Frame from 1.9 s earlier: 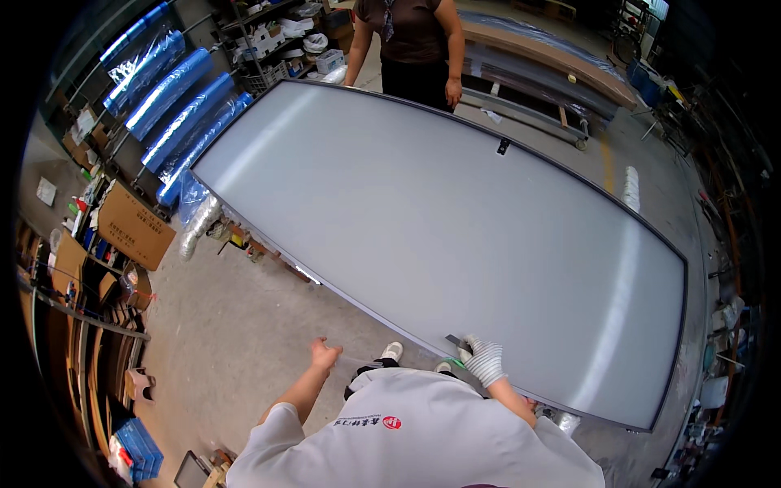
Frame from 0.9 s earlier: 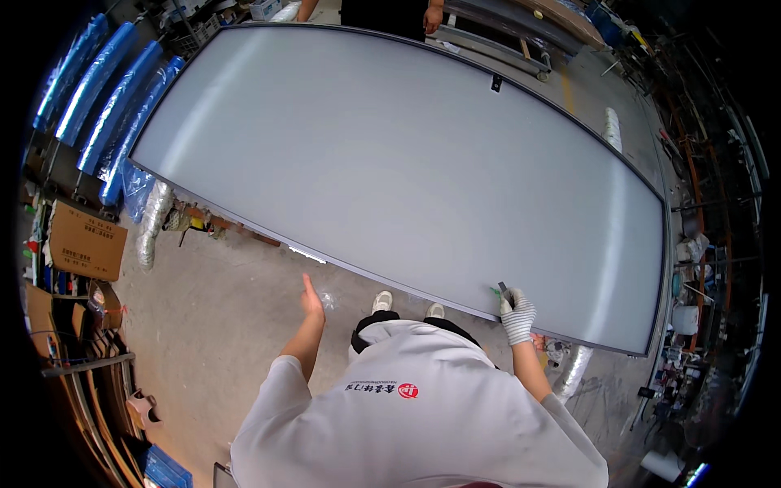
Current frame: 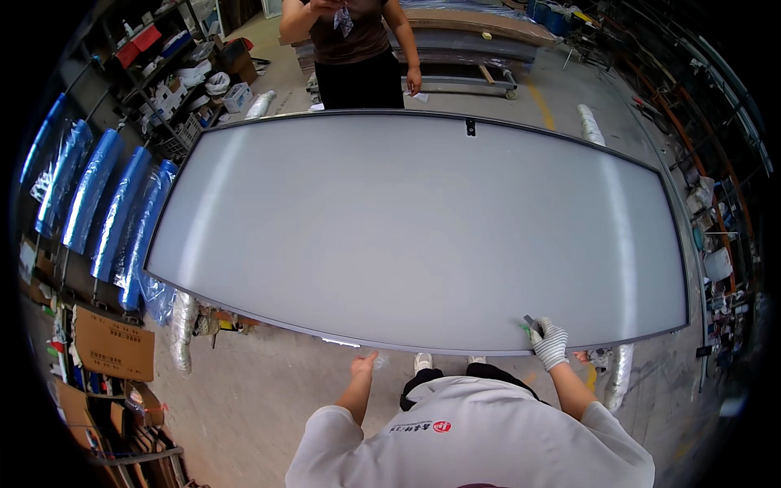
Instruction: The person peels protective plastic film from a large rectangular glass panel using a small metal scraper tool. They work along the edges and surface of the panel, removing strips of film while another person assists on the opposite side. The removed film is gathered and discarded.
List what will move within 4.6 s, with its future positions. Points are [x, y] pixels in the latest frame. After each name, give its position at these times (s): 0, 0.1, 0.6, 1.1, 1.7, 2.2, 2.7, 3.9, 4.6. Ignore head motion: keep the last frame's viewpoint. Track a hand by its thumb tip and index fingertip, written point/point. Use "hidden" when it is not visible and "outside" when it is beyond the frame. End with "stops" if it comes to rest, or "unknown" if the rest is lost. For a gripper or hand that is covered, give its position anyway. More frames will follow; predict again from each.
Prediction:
small metal scraper with green ribbon: [532, 323] [531, 323] [528, 323] [529, 325] [525, 319] [593, 347] [615, 349] [486, 334] [360, 335]
left hand: [376, 351]/[364, 359] [375, 344]/[364, 351] [379, 323]/[371, 326] [373, 318]/[369, 319] [462, 377]/[463, 375] [522, 346]/[522, 342] [568, 367]/[570, 367] [398, 361]/[388, 346] [348, 373]/[344, 364]
right hand: [531, 330]/[537, 326] [530, 329]/[536, 325] [529, 332]/[536, 326] [531, 331]/[536, 327] [526, 327]/[528, 326] [593, 345]/[584, 348] [611, 355]/[601, 369] [492, 336]/[493, 328] [372, 334]/[364, 327]

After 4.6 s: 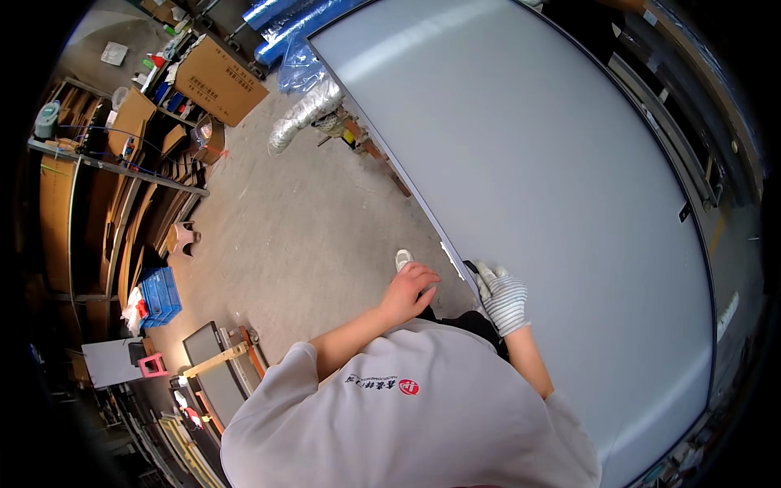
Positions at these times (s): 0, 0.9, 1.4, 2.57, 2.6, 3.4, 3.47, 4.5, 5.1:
small metal scraper with green ribbon: [472, 268] [368, 97] [357, 65] [364, 62] [363, 61] [327, 48] [325, 47] [320, 46] [317, 47]
left hand: [433, 290]/[437, 280] [289, 174]/[291, 169] [256, 142]/[259, 141] [252, 111]/[254, 112] [253, 108]/[255, 109] [284, 67]/[287, 68] [287, 64]/[290, 65] [348, 33]/[341, 40] [348, 34]/[341, 41]
right hand: [482, 278]/[482, 266] [372, 96]/[376, 93] [353, 66]/[368, 68] [357, 60]/[372, 71] [356, 60]/[370, 71] [325, 46]/[333, 52] [323, 45]/[332, 50] [320, 44]/[324, 47] [320, 45]/[324, 50]

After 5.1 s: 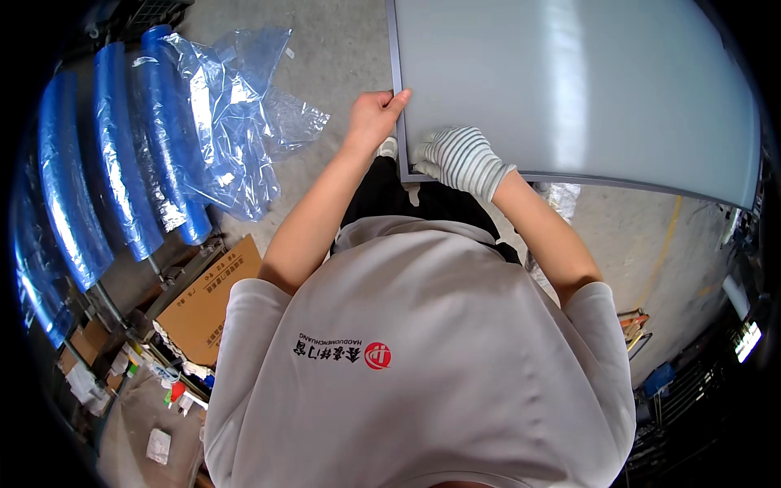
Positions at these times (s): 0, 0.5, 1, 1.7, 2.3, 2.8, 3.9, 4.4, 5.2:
small metal scraper with green ribbon: [419, 167] [418, 157] [415, 167] [417, 165] [418, 167] [415, 160] [440, 156] [420, 164] [415, 165]
left hand: [408, 94]/[401, 114] [407, 94]/[401, 111] [405, 92]/[401, 110] [406, 91]/[404, 110] [407, 90]/[404, 111] [407, 94]/[399, 112] [394, 131]/[385, 131] [350, 147]/[348, 158] [372, 165]/[369, 166]
right hand: [424, 161]/[431, 158] [433, 161]/[423, 155] [431, 164]/[421, 159] [428, 167]/[428, 162] [430, 168]/[428, 165] [427, 165]/[431, 160] [445, 160]/[447, 153] [420, 153]/[424, 147] [421, 156]/[424, 147]

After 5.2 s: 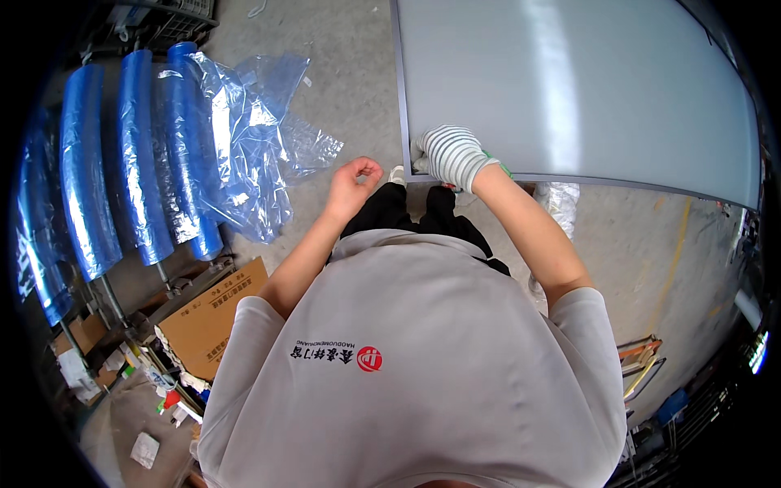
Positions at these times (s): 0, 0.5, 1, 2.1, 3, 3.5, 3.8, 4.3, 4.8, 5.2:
small metal scraper with green ribbon: [420, 171] [416, 152] [451, 150] [430, 170] [421, 169] [418, 168] [420, 172] [433, 168] [423, 171] [426, 169]
left hand: [380, 174]/[377, 174] [378, 178]/[375, 184] [412, 172]/[394, 160] [395, 180]/[388, 183] [379, 182]/[373, 186] [385, 177]/[380, 181] [388, 184]/[383, 188] stops
right hand: [424, 162]/[428, 155] [421, 154]/[425, 147] [455, 153]/[458, 145] [443, 170]/[439, 159] [432, 168]/[432, 160] [428, 164]/[428, 159] [429, 166]/[429, 162] [436, 167]/[442, 162] [427, 167]/[436, 163] [427, 167]/[436, 163]

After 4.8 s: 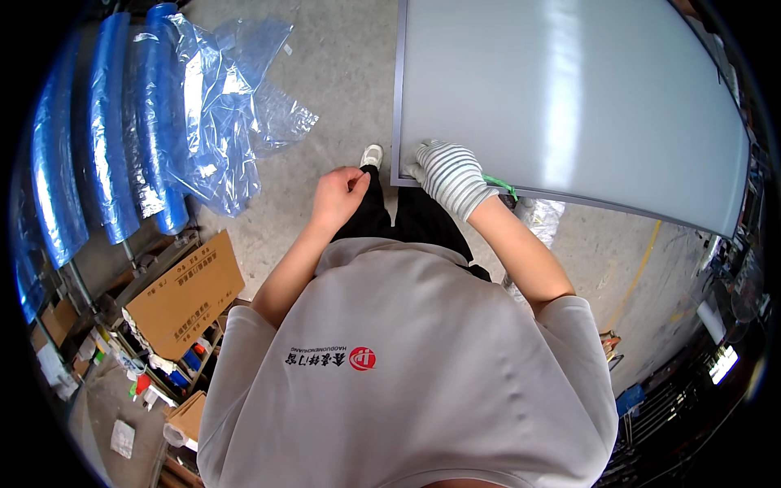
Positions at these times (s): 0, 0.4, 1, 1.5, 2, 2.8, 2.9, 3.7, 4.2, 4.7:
small metal scraper with green ribbon: [409, 171] [412, 168] [453, 167] [443, 185] [461, 233] [529, 328] [544, 338] [631, 315] [648, 310] [684, 297]
left hand: [366, 176]/[361, 179] [364, 181]/[359, 182] [396, 188]/[401, 175] [436, 186]/[428, 181] [352, 158]/[338, 151] [549, 188]/[561, 167] [571, 191]/[582, 172] [668, 207]/[670, 193] [695, 228]/[701, 217] [703, 220]/[703, 216]
right hand: [414, 167]/[424, 163] [414, 167]/[423, 162] [455, 174]/[452, 168] [451, 194]/[453, 180] [459, 244]/[463, 234] [528, 334]/[527, 328] [543, 342]/[541, 338] [631, 318]/[629, 316] [649, 312]/[646, 310] [684, 299]/[683, 297]

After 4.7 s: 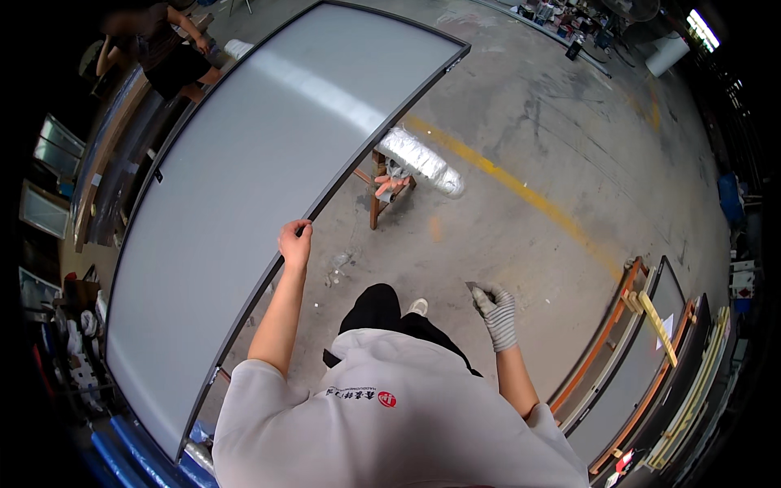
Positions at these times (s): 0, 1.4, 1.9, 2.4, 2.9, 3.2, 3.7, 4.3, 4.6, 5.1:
small metal scraper with green ribbon: [473, 288] [516, 54] [453, 43] [453, 61] [461, 56] [459, 54] [463, 52] [440, 32] [446, 26] [419, 3]
left hand: [309, 227]/[308, 223] [480, 56]/[477, 55] [453, 84]/[460, 87] [440, 92]/[443, 94] [460, 84]/[460, 86] [470, 84]/[471, 85] [476, 79]/[474, 82] [470, 38]/[461, 40] [472, 38]/[448, 43] [417, 17]/[402, 20]
right hand: [474, 292]/[473, 292] [518, 53]/[520, 57] [459, 36]/[450, 38] [450, 55]/[450, 60] [454, 50]/[456, 52] [455, 50]/[454, 52] [456, 50]/[456, 52] [439, 27]/[435, 30] [447, 21]/[443, 24] outside/[418, 2]

